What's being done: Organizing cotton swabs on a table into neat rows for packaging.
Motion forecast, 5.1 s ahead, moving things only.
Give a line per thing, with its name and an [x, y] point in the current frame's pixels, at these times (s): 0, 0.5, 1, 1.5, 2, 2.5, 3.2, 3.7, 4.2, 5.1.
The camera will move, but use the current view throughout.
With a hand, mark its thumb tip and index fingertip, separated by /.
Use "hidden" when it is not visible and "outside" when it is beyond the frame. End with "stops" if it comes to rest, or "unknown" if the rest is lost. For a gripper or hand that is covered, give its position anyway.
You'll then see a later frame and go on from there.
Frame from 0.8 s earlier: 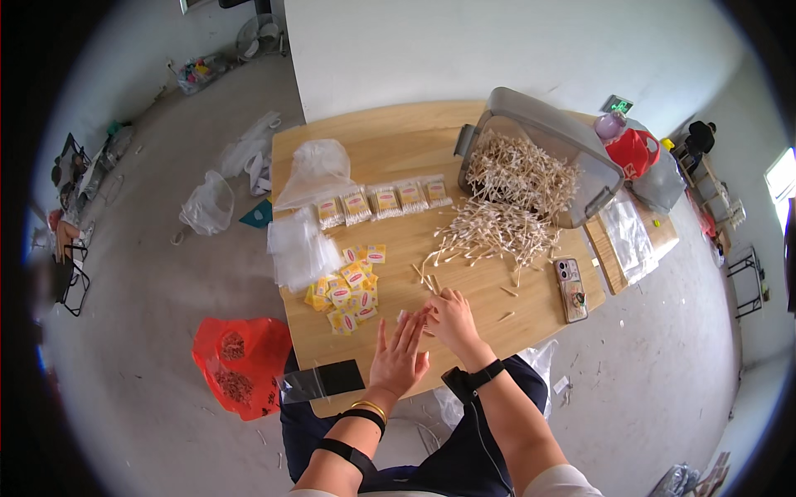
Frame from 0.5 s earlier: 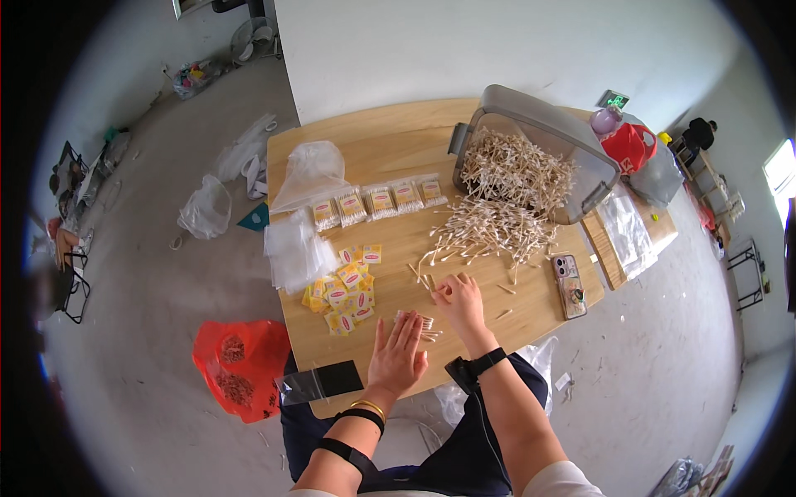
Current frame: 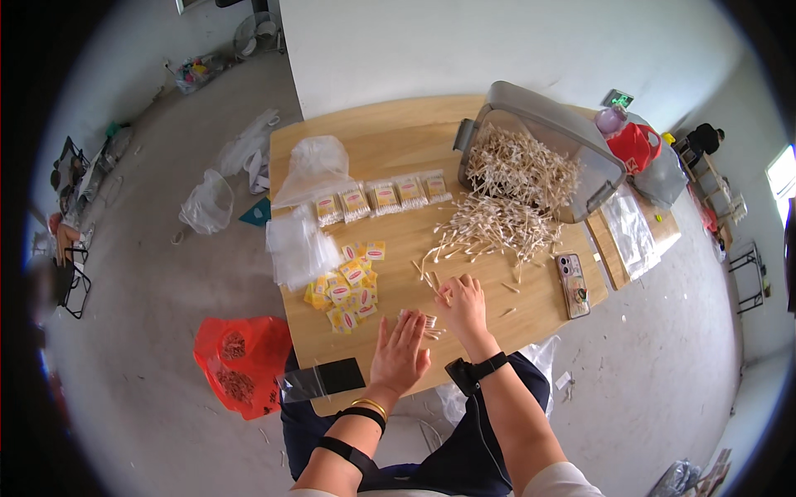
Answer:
wooden cotton swab: [430, 285] [445, 302] [450, 313] [450, 313] [427, 303] hidden hidden hidden hidden hidden
wooden cotton swab: [437, 280] [437, 280] [437, 280] [437, 280] [437, 280] [423, 306] hidden hidden hidden hidden
wooden cotton swab: [424, 260] [424, 260] [424, 260] [424, 260] [424, 260] [424, 260] [426, 288] [443, 303] [441, 304] [504, 297]
right hand: [439, 297]/[444, 291] [456, 311]/[457, 309] [462, 320]/[467, 320] [462, 321]/[467, 321] [443, 307]/[446, 304] [433, 300]/[433, 293] [441, 291]/[443, 287] [455, 310]/[456, 306] [454, 311]/[455, 308] [406, 297]/[400, 285]

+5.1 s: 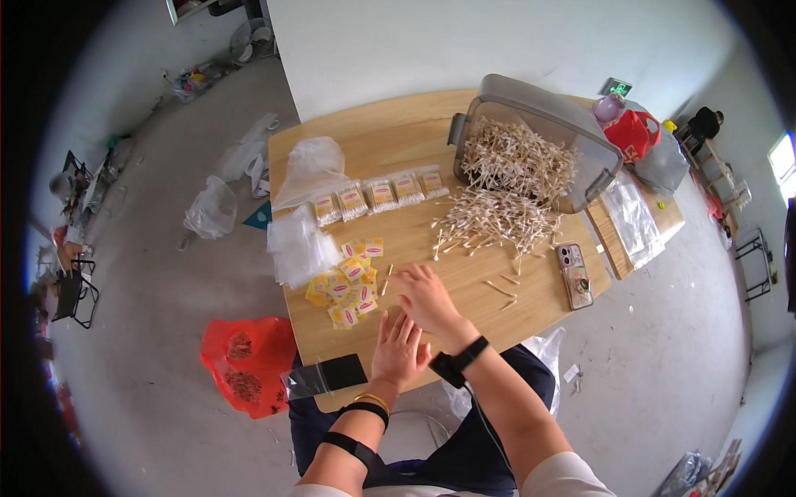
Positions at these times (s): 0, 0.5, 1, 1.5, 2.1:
wooden cotton swab: [387, 280] [427, 281] [421, 281] hidden hidden
small bunch of cotton swabs: hidden [449, 242] [449, 242] [453, 243] [453, 276]
right hand: [404, 293]/[398, 281] [438, 289]/[439, 286] [440, 290]/[440, 287] [448, 254]/[448, 244] [466, 292]/[463, 281]

